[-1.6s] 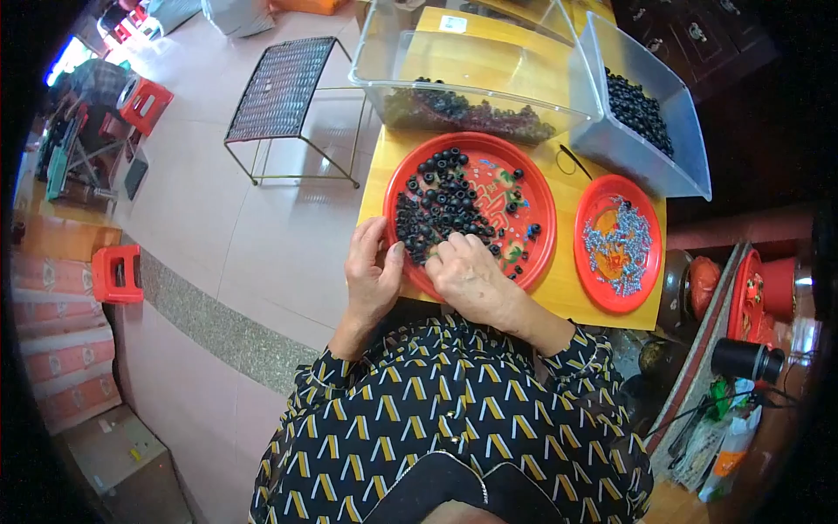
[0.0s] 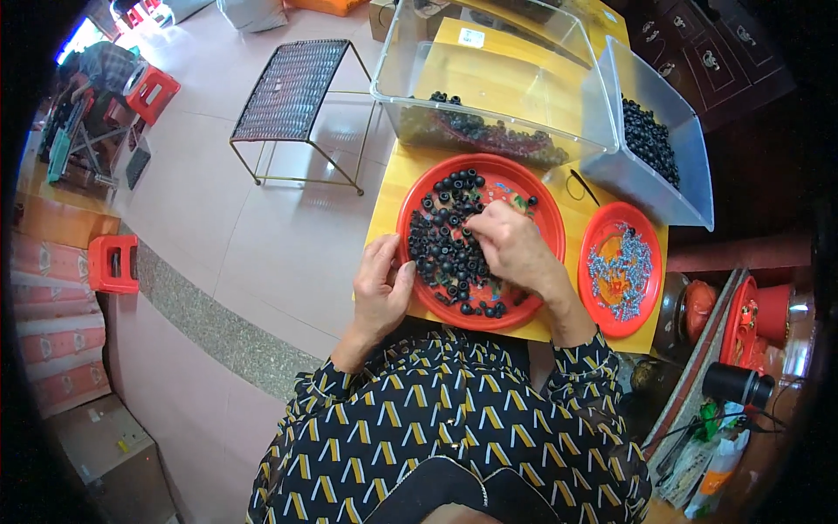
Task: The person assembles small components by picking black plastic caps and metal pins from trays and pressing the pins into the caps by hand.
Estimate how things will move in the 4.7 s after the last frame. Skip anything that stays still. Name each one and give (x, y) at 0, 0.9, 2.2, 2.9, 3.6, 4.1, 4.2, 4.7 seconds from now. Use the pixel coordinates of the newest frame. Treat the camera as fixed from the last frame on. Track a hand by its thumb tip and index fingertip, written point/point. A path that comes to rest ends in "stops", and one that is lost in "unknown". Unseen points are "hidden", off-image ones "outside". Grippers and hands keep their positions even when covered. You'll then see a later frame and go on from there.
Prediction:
small metal pin: hidden hidden (529, 264) (528, 264) (527, 279) (525, 284) (524, 285) hidden
left hand: (409, 265)/(398, 236) (407, 265)/(397, 237) (492, 316)/(507, 310) (478, 311)/(492, 300) (476, 293)/(484, 283) (488, 305)/(498, 297) (491, 307)/(507, 296) (498, 329)/(512, 308)
right hand: (486, 231)/(476, 223) (508, 230)/(511, 221) (538, 280)/(537, 267) (534, 277)/(534, 266) (536, 284)/(533, 276) (532, 289)/(530, 281) (533, 289)/(529, 281) (519, 311)/(507, 312)

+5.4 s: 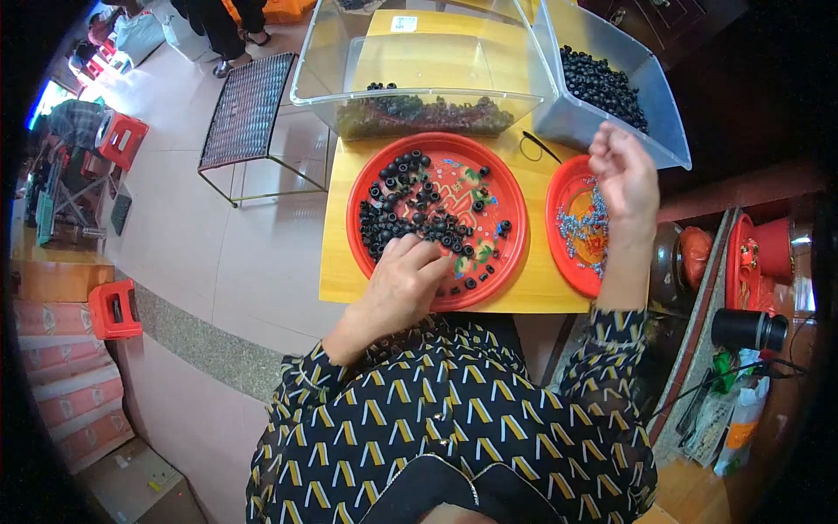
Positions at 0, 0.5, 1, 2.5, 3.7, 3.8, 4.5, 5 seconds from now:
black plastic cap: hidden hidden (425, 276) (410, 289) (421, 292) (424, 293) (435, 301) hidden
left hand: (439, 277)/(447, 265) (459, 260)/(468, 252) (410, 279)/(417, 263) (403, 295)/(404, 281) (419, 298)/(424, 283) (424, 298)/(427, 285) (433, 308)/(435, 289) (426, 308)/(439, 270)
right hand: (616, 134)/(605, 126) (503, 243)/(493, 238) (441, 280)/(433, 268) (473, 241)/(473, 228) (433, 291)/(431, 281) (439, 288)/(429, 285) (448, 297)/(423, 294) (411, 309)/(404, 296)

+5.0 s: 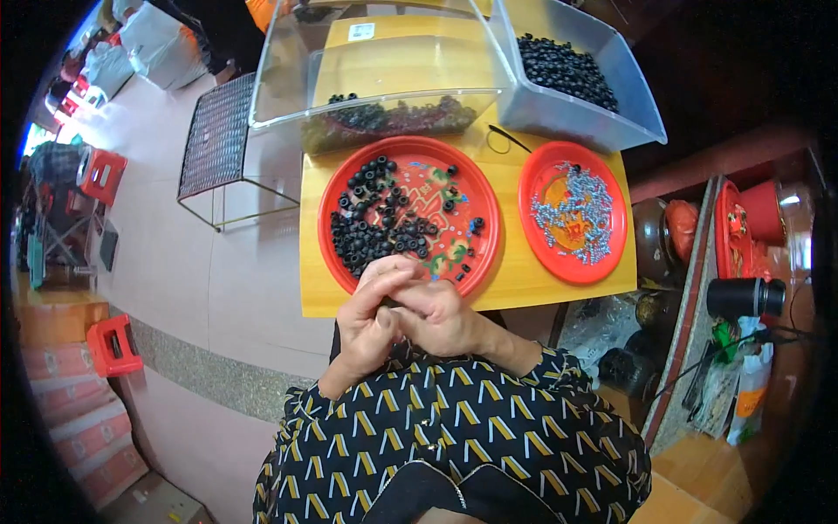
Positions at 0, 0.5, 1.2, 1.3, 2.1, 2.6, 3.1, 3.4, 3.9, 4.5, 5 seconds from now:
black plastic cap: hidden hidden (415, 278) (414, 282) (413, 291) (408, 286) (404, 282) (391, 275) (392, 272) (403, 284) (404, 286)
left hand: (400, 316)/(410, 277) (425, 305)/(416, 272) (406, 283)/(407, 259) (411, 293)/(415, 270) (408, 295)/(410, 281) (399, 298)/(401, 285) (405, 290)/(400, 274) (383, 279)/(389, 263) (381, 274)/(388, 264) (394, 287)/(400, 271) (400, 290)/(404, 275)
right hand: (388, 318)/(381, 306) (398, 310)/(377, 299) (426, 279)/(411, 260) (425, 279)/(411, 263) (423, 288)/(400, 286) (412, 282)/(403, 280) (414, 281)/(409, 275) (422, 271)/(418, 266) (421, 286)/(413, 279) (430, 273)/(420, 267) (424, 284)/(419, 274)

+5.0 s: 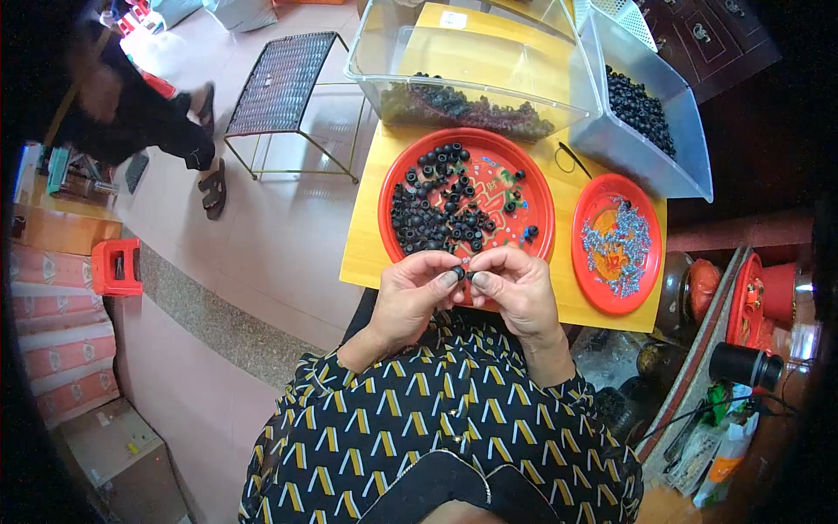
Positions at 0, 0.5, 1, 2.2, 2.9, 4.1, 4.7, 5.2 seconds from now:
black plastic cap: (457, 272) (460, 275) (466, 303) hidden hidden (456, 267) (402, 240) (398, 249)
left hand: (453, 276)/(459, 261) (455, 280)/(463, 265) (465, 308)/(467, 293) (465, 300)/(473, 282) (484, 285)/(490, 265) (456, 275)/(459, 259) (397, 247)/(400, 229) (393, 256)/(396, 237)
right hand: (479, 275)/(475, 264) (476, 275)/(474, 269) (482, 304)/(461, 296) (468, 300)/(450, 284) (453, 291)/(439, 289) (474, 273)/(467, 259) (502, 245)/(498, 238) (460, 257)/(456, 256)

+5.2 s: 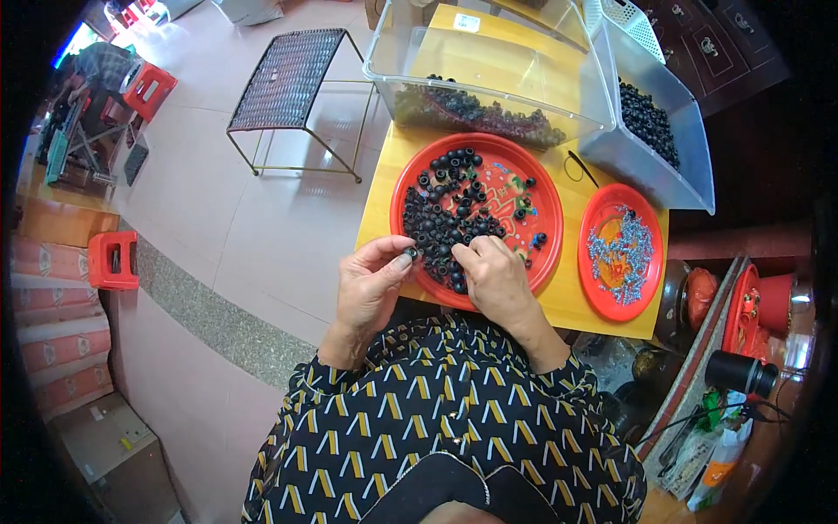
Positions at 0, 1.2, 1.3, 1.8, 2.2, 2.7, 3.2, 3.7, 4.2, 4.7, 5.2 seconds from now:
black plastic cap: (411, 253) (464, 279) (463, 279) (467, 282) (467, 291) (472, 307) (540, 237) hidden hidden hidden hidden
black plastic cap: hidden hidden hidden hidden hidden hidden hidden hidden hidden (453, 261) (454, 280)
left hand: (406, 260)/(408, 240) (459, 282)/(465, 267) (459, 282)/(463, 267) (462, 287)/(467, 271) (465, 301)/(471, 282) (477, 316)/(481, 298) (413, 265)/(409, 239) (442, 278)/(459, 267) (446, 266)/(463, 260) (447, 265)/(453, 248) (444, 281)/(448, 265)
right hand: (470, 262)/(466, 260) (483, 276)/(480, 267) (494, 274)/(488, 269) (483, 281)/(480, 276) (479, 286)/(470, 284) (487, 303)/(474, 305) (557, 241)/(537, 233) (646, 187)/(633, 179) (626, 276)/(628, 275) (607, 283)/(605, 277) (515, 289)/(513, 278)

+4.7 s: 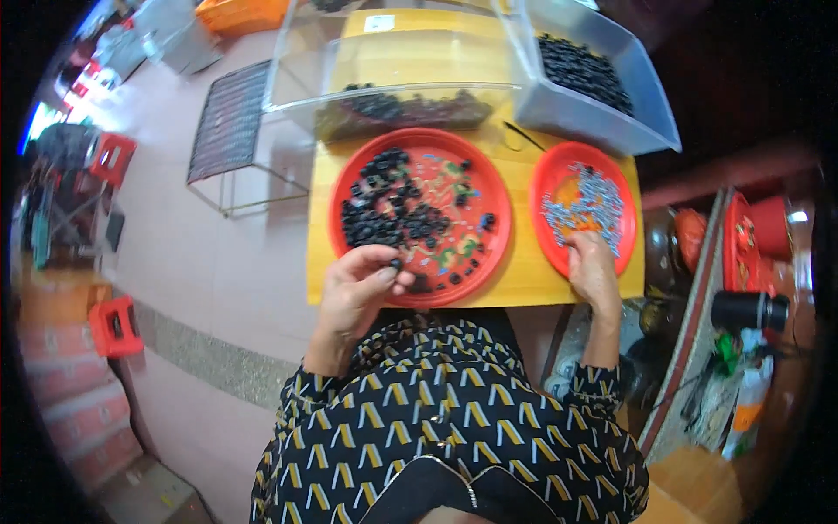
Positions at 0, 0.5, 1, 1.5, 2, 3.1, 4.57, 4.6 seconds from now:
black plastic cap: (395, 265) (395, 284) (408, 284) hidden hidden (406, 278) (387, 289) (390, 289)
left hand: (390, 271)/(393, 252) (385, 287)/(387, 271) (399, 294)/(399, 284) (413, 295)/(415, 284) (408, 294)/(419, 275) (398, 278)/(404, 264) (381, 297)/(381, 275) (386, 298)/(386, 276)
right hand: (576, 248)/(572, 241) (464, 279)/(459, 268) (427, 289)/(416, 288) (422, 287)/(420, 292) (423, 290)/(417, 292) (420, 275)/(411, 266) (421, 277)/(418, 272) (421, 286)/(419, 280)

